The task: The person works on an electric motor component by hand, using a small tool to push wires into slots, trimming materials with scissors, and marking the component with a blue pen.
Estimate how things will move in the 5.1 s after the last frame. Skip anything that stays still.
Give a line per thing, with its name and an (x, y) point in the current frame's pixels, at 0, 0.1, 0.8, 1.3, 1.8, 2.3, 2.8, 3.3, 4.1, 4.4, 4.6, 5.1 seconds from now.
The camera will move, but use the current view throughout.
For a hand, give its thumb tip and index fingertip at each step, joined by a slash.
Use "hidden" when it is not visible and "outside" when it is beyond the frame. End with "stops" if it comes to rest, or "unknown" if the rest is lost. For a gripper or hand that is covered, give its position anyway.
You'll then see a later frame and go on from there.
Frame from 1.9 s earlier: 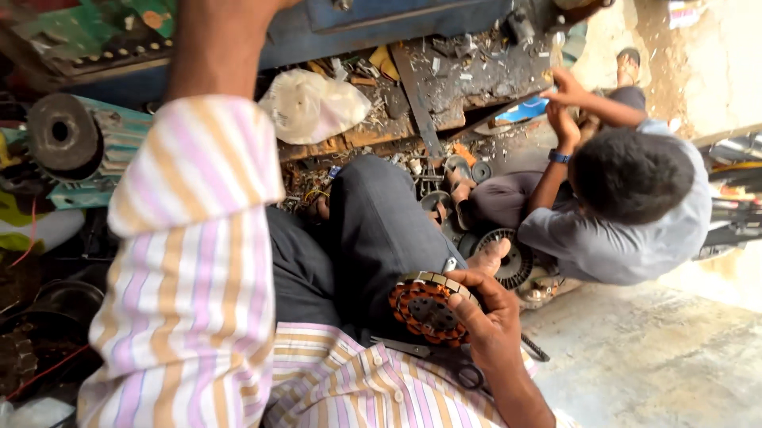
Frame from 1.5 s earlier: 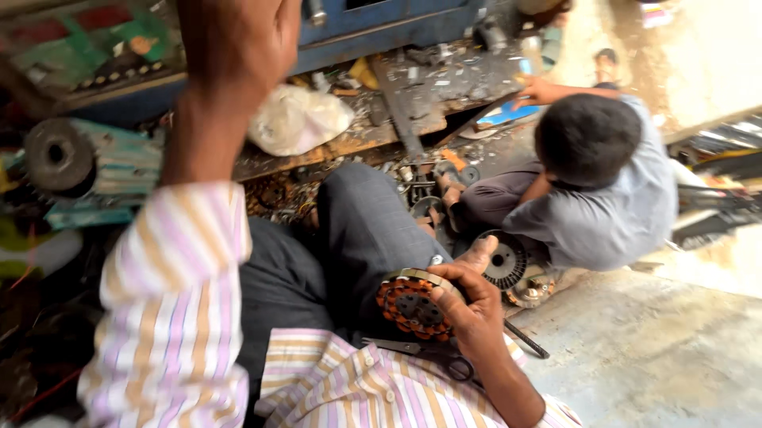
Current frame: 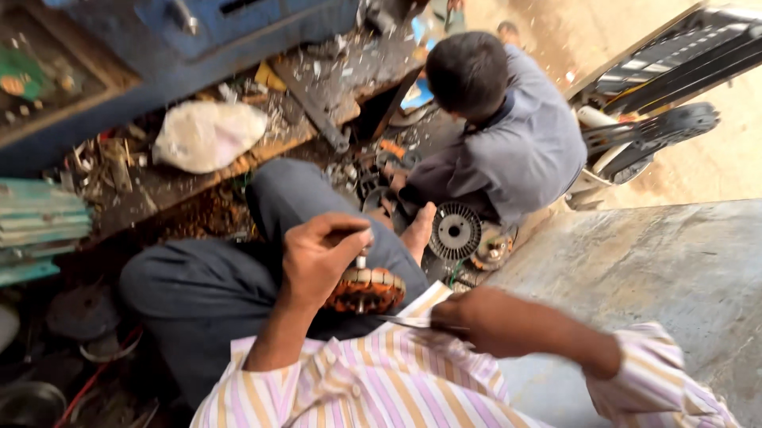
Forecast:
grey-handled scissors: (426, 323) (433, 319) (394, 254) (396, 254) (395, 255) (396, 254) (414, 239) (388, 251) (432, 205) (436, 127) (431, 122) (402, 235)
small translucent white insulation piece: hidden hidden (359, 221) (362, 221) (362, 222) (364, 222) (360, 224) (356, 216) (360, 225) (352, 230) (349, 227) (366, 239)
left hand: (364, 236)/(363, 226) (364, 237)/(362, 227) (357, 226)/(340, 205) (358, 227)/(340, 206) (357, 225)/(341, 207) (363, 229)/(345, 208) (353, 222)/(352, 211) (354, 222)/(342, 210) (351, 223)/(337, 209) (342, 229)/(332, 215) (343, 233)/(343, 217) (362, 240)/(361, 229)
right hand: (451, 344)/(434, 326) (473, 336)/(443, 315) (402, 304)/(391, 247) (406, 301)/(391, 250) (405, 310)/(394, 251) (408, 307)/(394, 254) (414, 291)/(410, 237) (393, 305)/(388, 245) (429, 222)/(424, 194) (427, 146)/(436, 135) (422, 138)/(427, 124) (416, 251)/(418, 237)

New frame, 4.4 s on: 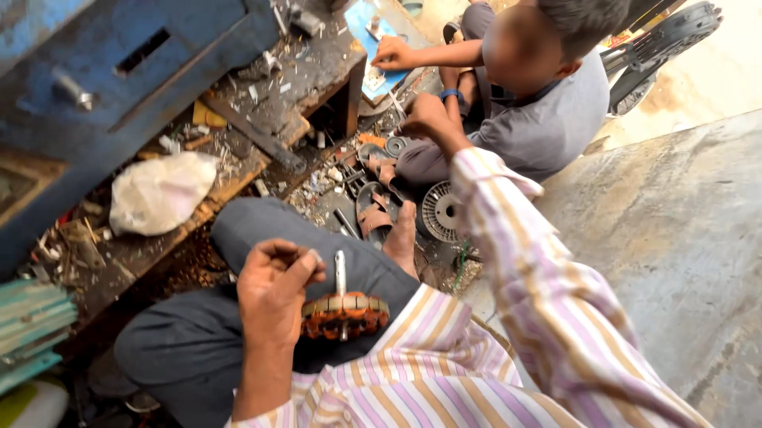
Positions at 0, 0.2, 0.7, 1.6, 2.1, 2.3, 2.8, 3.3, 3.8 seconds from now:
grey-handled scissors: (402, 115) (395, 111) (379, 244) (263, 238) (258, 259) stops
small translucent white insulation piece: (318, 258) (316, 254) (331, 268) (340, 295) (331, 285) (326, 277) (330, 275) (316, 269) (317, 273)
left hand: (306, 260)/(294, 247) (310, 263)/(307, 245) (326, 269)/(323, 258) (336, 298)/(334, 292) (329, 289)/(326, 280) (321, 282)/(317, 272) (324, 277)/(321, 268) (310, 274)/(308, 264) (310, 277)/(286, 260)
right hand: (397, 137)/(405, 122) (389, 131)/(392, 114) (397, 257)/(396, 244) (296, 243)/(290, 241) (304, 263)/(291, 248) (312, 268)/(291, 251) (320, 261)/(288, 232) (308, 248)/(295, 239) (335, 273)/(325, 261)

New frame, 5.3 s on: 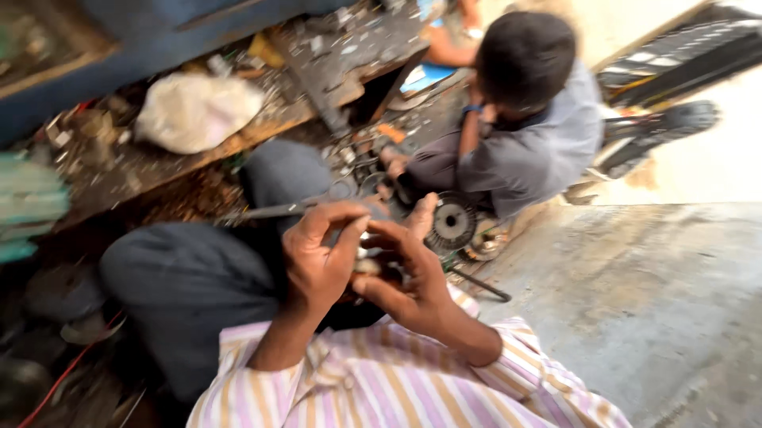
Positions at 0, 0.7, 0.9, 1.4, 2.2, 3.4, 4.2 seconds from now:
copper-wound motor stator with shaft: (371, 269) (383, 267) (382, 267) (385, 269) (379, 265) (374, 288) (376, 271)
small translucent white insulation piece: hidden (361, 260) (367, 258) (377, 260) (380, 252) (373, 275) hidden
left hand: (361, 220)/(358, 211) (350, 268)/(349, 259) (361, 266)/(359, 256) (361, 274)/(370, 259) (383, 272)/(379, 252) (365, 284)/(357, 264) (293, 210)/(286, 180)
right hand: (367, 280)/(371, 233) (387, 280)/(383, 242) (391, 278)/(385, 245) (391, 274)/(385, 250) (387, 271)/(386, 250) (381, 289)/(382, 263) (381, 273)/(378, 240)

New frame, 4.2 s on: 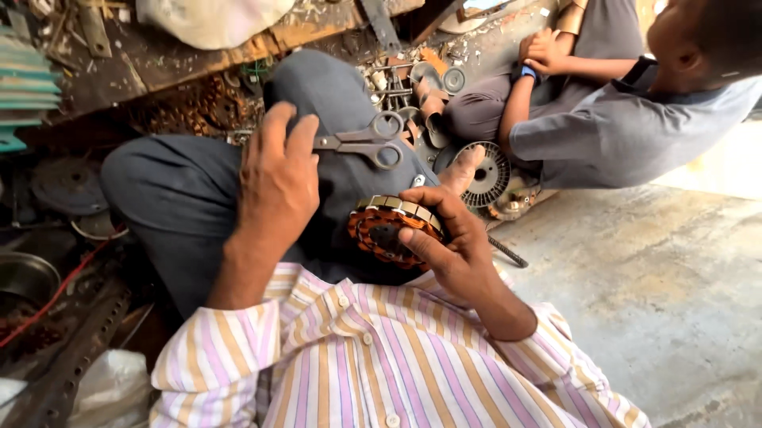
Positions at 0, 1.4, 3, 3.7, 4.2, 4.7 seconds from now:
copper-wound motor stator with shaft: (396, 231) (407, 247) (397, 242) stops
grey-handled scissors: (330, 141) (426, 186) (310, 198) (290, 56) outside outside
left hand: (312, 151)/(309, 114) (430, 201)/(427, 188) (345, 193)/(344, 185) outside unknown
right hand: (405, 235)/(406, 199) (432, 240)/(425, 215) (420, 235)/(415, 213) (417, 236)/(412, 214) (412, 238)/(406, 218) (412, 237)/(406, 217)

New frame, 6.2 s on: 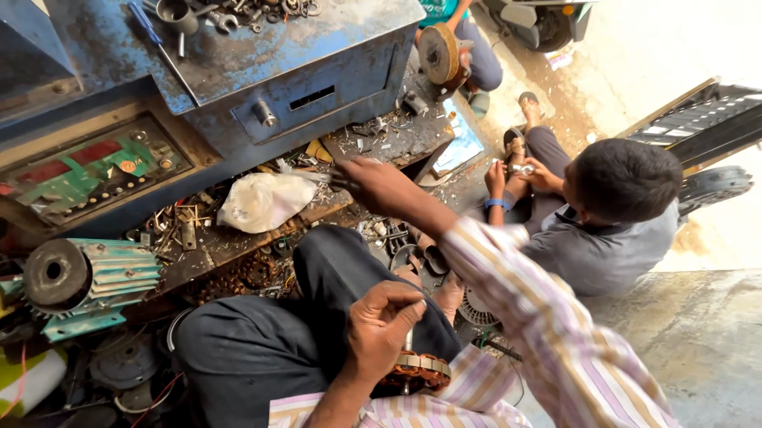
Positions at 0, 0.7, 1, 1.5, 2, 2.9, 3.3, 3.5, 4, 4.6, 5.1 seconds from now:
grey-handled scissors: (330, 178) (447, 312) (458, 309) (453, 304) (454, 304) (452, 305) (454, 309) (462, 304) (371, 179) (367, 161) (367, 161)
left hand: (421, 307)/(418, 298) (411, 293)/(407, 280) (415, 287)/(406, 268) (421, 281)/(407, 266) (420, 282)/(406, 266) (416, 280)/(405, 274) (418, 284)/(407, 276) (418, 283)/(408, 277) (417, 303)/(417, 295) (411, 296)/(411, 286) (417, 301)/(416, 287)
right hand: (348, 190)/(340, 169) (456, 368)/(440, 312) (469, 368)/(452, 312) (466, 360)/(450, 310) (465, 357)/(449, 313) (458, 362)/(446, 309) (466, 360)/(449, 315) (473, 347)/(456, 306) (376, 188)/(379, 181) (432, 293)/(426, 282) (433, 304)/(427, 295)

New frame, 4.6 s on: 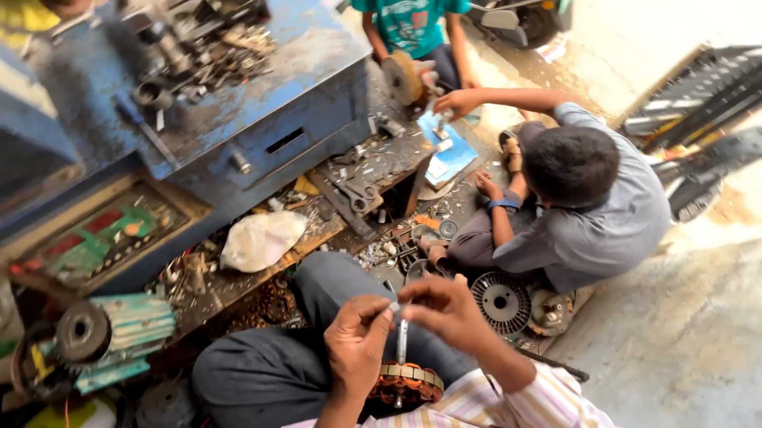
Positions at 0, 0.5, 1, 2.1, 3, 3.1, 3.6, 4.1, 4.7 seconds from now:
copper-wound motor stator with shaft: (402, 384) (402, 384) (402, 384) (401, 373) (428, 360) stops
small translucent white insulation piece: (394, 308) (403, 313) (415, 323) (394, 300) (405, 341) (406, 341) (413, 349) (417, 338) (416, 335)
left hand: (389, 313)/(387, 303) (398, 317)/(396, 302) (408, 323)/(397, 308) (388, 305)/(386, 297) (398, 350)/(394, 340) (402, 350)/(399, 338) (401, 355)/(407, 348) (409, 348)/(414, 337) (422, 353)/(416, 336)
right hand: (409, 308)/(404, 297) (413, 318)/(408, 309) (422, 321)/(418, 318) (403, 386)/(396, 350) (432, 357)/(425, 332) (434, 356)/(425, 333) stops

